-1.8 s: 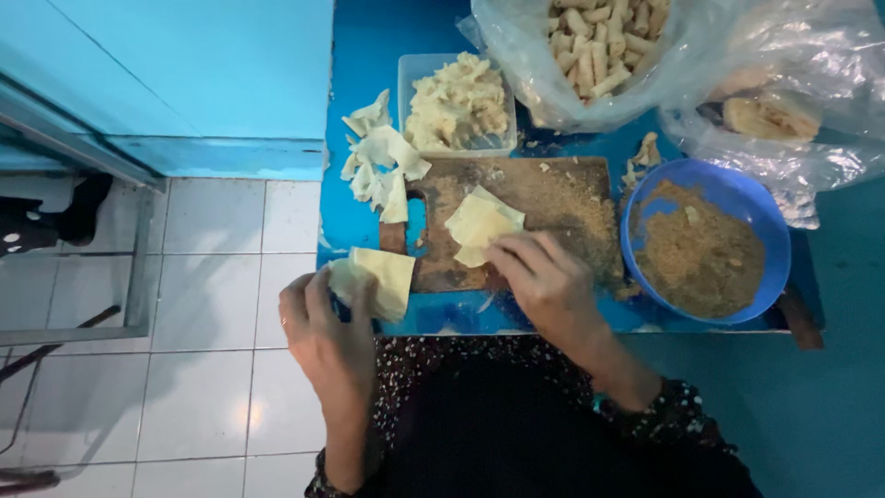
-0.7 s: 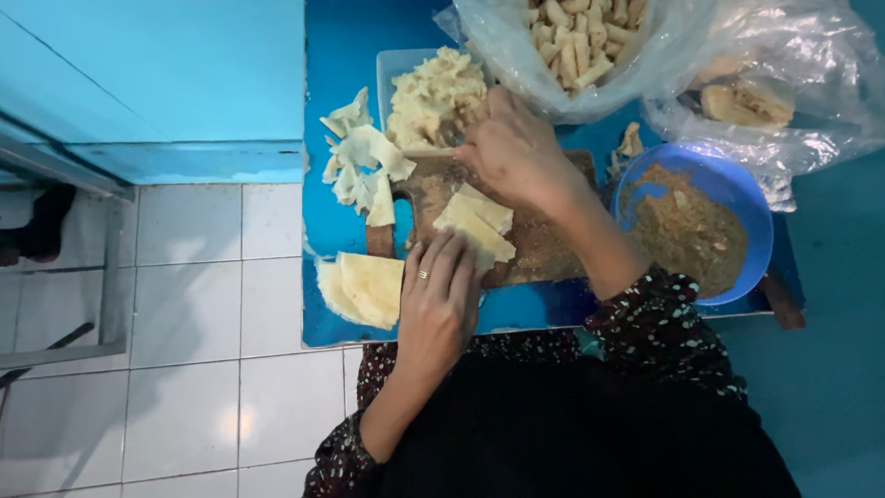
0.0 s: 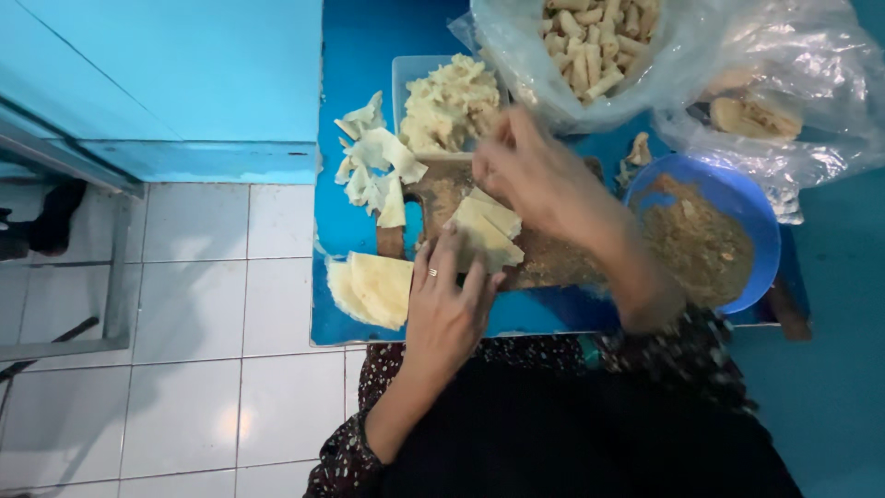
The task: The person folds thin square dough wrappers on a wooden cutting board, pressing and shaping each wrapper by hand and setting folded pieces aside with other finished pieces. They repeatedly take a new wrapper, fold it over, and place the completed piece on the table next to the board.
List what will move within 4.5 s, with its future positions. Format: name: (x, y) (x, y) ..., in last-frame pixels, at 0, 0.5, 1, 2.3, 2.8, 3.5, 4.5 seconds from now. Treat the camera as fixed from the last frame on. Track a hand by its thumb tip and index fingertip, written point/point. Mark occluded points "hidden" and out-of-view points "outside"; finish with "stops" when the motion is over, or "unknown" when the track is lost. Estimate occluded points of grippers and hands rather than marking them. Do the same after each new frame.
left hand: (501, 276)/(481, 253) (499, 274)/(482, 252) (499, 271)/(482, 255) (476, 268)/(463, 247) (435, 271)/(419, 258) (446, 258)/(438, 261) (469, 260)/(464, 253)
right hand: (484, 184)/(488, 170) (517, 182)/(476, 158) (468, 138)/(460, 142) (645, 226)/(632, 180) (642, 258)/(639, 225) (473, 261)/(472, 232) (506, 250)/(513, 223)

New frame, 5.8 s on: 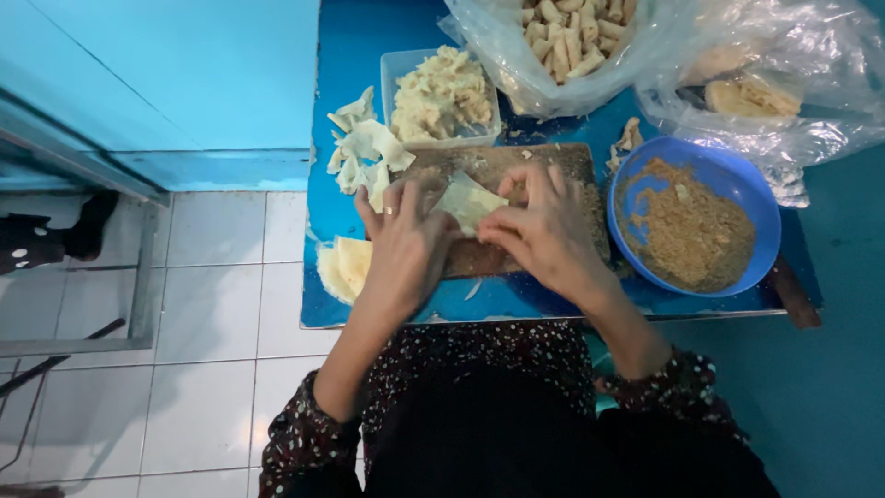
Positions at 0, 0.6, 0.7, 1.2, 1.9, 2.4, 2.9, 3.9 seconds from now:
thin dough wrapper: (469, 206) (469, 200) (463, 197) (460, 197) (467, 182) (509, 98) hidden hidden
left hand: (452, 235)/(448, 230) (456, 222)/(452, 212) (457, 231)/(456, 221) (456, 229)/(452, 217) (460, 233)/(452, 191) (460, 227)/(457, 217) (472, 233)/(470, 221) (437, 230)/(429, 226)
right hand: (483, 240)/(489, 227) (484, 233)/(486, 219) (481, 224)/(483, 210) (477, 222)/(477, 207) (466, 169)/(484, 159) (526, 113)/(532, 107) (647, 184)/(637, 153) (573, 212)/(587, 185)

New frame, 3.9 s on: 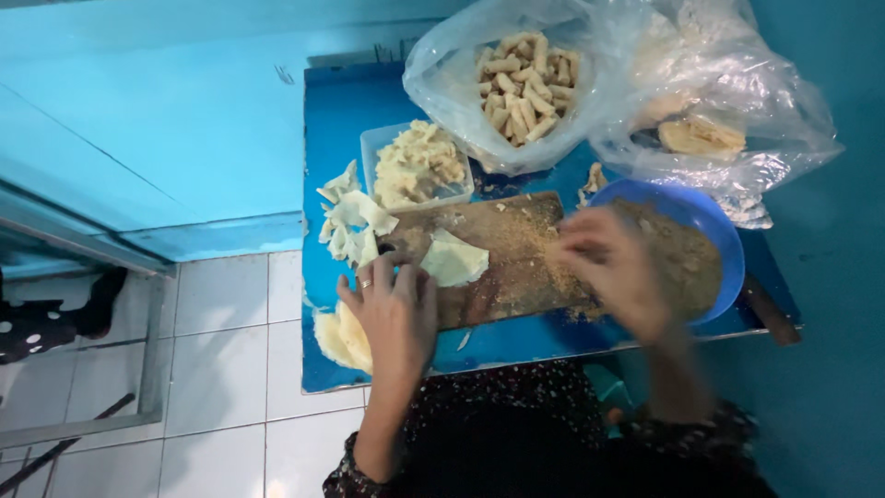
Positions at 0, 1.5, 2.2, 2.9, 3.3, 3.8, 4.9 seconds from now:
thin dough wrapper: (454, 259) (453, 256) (451, 248) (450, 244) (447, 243) (447, 235) hidden
thin dough wrapper: hidden hidden (453, 271) (453, 271) (453, 271) (453, 271) (491, 236)
left hand: (428, 282)/(420, 279) (447, 282)/(443, 272) (447, 270)/(436, 258) (446, 257)/(437, 247) (439, 259)/(435, 243) (435, 275)/(417, 259) (480, 231)/(477, 216)
right hand: (554, 252)/(563, 226) (477, 272)/(469, 259) (466, 264)/(470, 253) (465, 255)/(467, 245) (464, 257)/(460, 243) (438, 222)/(456, 210) (632, 304)/(601, 269)

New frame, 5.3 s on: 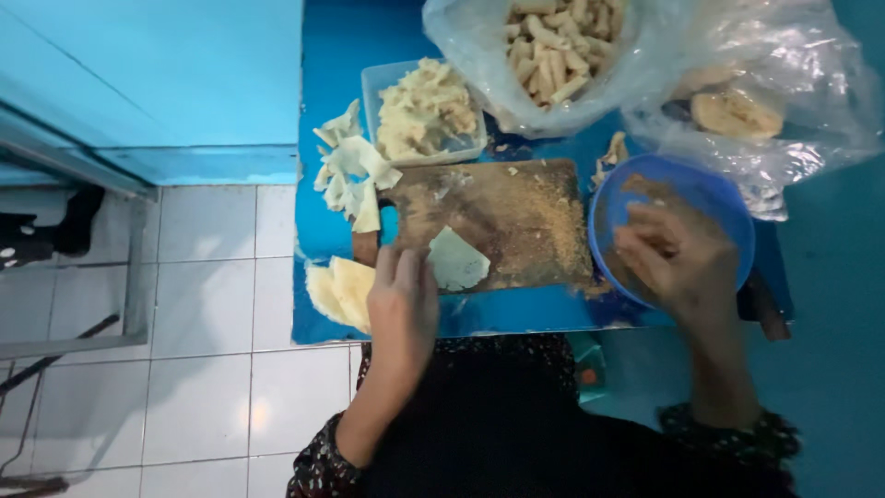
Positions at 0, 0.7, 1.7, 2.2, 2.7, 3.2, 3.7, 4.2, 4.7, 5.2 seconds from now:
thin dough wrapper: (455, 260) (455, 260) (452, 256) (447, 246) (451, 251) (450, 250) (451, 245) (449, 229) (464, 242) hidden
left hand: (427, 264)/(425, 252) (429, 274)/(429, 253) (438, 293)/(440, 267) (444, 259)/(433, 249) (444, 266)/(438, 254) (441, 266)/(433, 250) (443, 262)/(441, 242) (366, 269)/(348, 243) (350, 271)/(336, 250) (358, 273)/(349, 265)
right hand: (623, 241)/(635, 211) (487, 265)/(488, 229) (468, 291)/(464, 267) (463, 257)/(465, 241) (469, 269)/(469, 259) (462, 270)/(461, 258) (466, 261)/(466, 246) (455, 212)/(469, 188) (478, 246)/(473, 233) (579, 68)/(597, 6)

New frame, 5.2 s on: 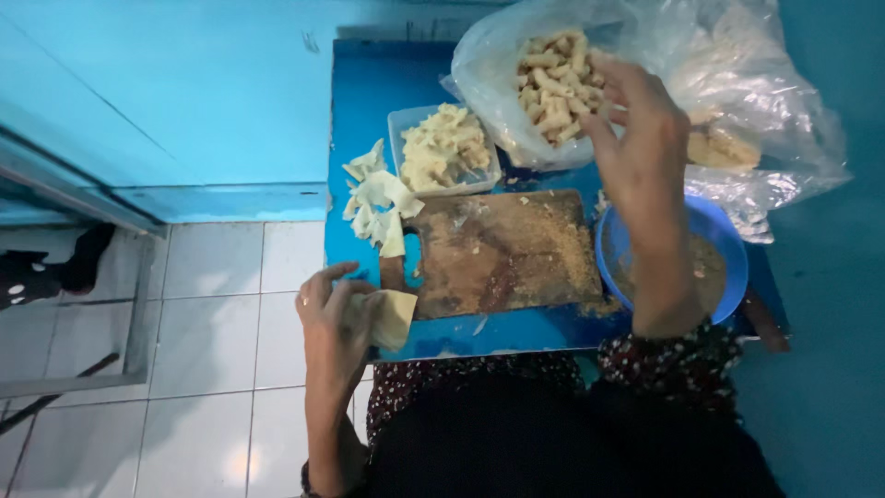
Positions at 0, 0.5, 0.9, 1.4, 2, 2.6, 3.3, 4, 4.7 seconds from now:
stack of dough wrappers: (387, 317) (454, 300) (493, 287) (467, 290) (399, 298) (461, 306) (410, 300) (443, 303) (419, 317)
thin dough wrapper: hidden hidden hidden (461, 274) (489, 234) (463, 257) stops
thin dough wrapper: hidden hidden hidden hidden hidden (457, 281) (517, 239) (467, 266) (467, 266)
thin dough wrapper: hidden hidden hidden hidden hidden hidden hidden (438, 294) (493, 286)
left hand: (379, 298)/(371, 290) (375, 309)/(365, 289) (457, 294)/(457, 272) (451, 291)/(455, 284) (389, 299)/(385, 298) (438, 302)/(446, 298) (396, 300)/(397, 298) (440, 308)/(437, 309) (405, 306)/(402, 309)
right hand: (581, 111)/(596, 60) (460, 291)/(454, 251) (509, 274)/(503, 228) (481, 280)/(476, 265) (497, 257)/(496, 249) (475, 290)/(471, 282) (527, 253)/(523, 240) (461, 319)/(461, 290) (513, 274)/(501, 265)

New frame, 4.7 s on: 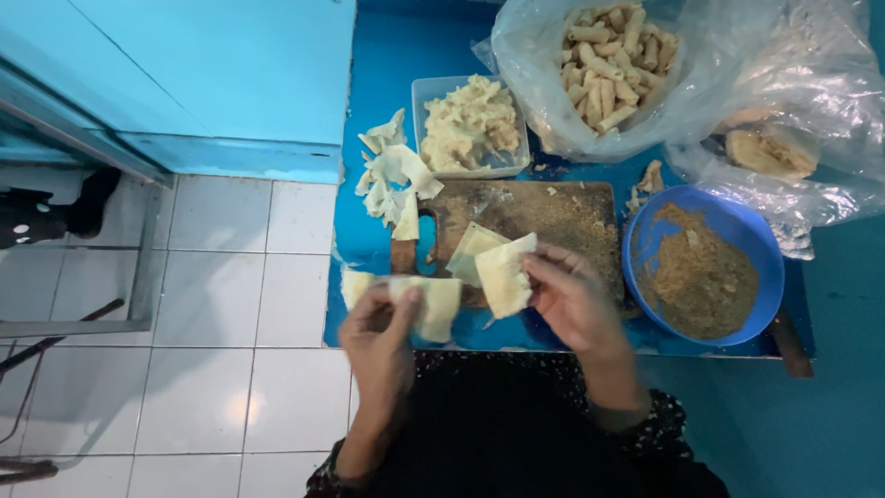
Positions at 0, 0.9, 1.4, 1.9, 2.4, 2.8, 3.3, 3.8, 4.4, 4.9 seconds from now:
stack of dough wrappers: (427, 304) (447, 305) (381, 297) (380, 287) (373, 293) stops
thin dough wrapper: (506, 275) (483, 254) (483, 254) hidden hidden hidden hidden hidden hidden hidden
thin dough wrapper: hidden (485, 295) (550, 259) (483, 261) stops
left hand: (412, 289)/(409, 291) (448, 297)/(451, 297) (385, 298)/(376, 291) (404, 287)/(393, 269) (452, 301)/(449, 272) (487, 311)/(471, 292) (503, 310)/(484, 281) (500, 307)/(482, 281) (498, 309)/(483, 283) (478, 309)/(467, 286)
right hand: (528, 265)/(516, 254) (501, 288)/(495, 276) (562, 257)/(553, 241) (489, 289)/(481, 274) (514, 268)/(501, 263) (508, 205)/(500, 172) (495, 180)/(501, 166) (489, 181)/(487, 163) (503, 266)/(473, 222) (677, 251)/(668, 208)

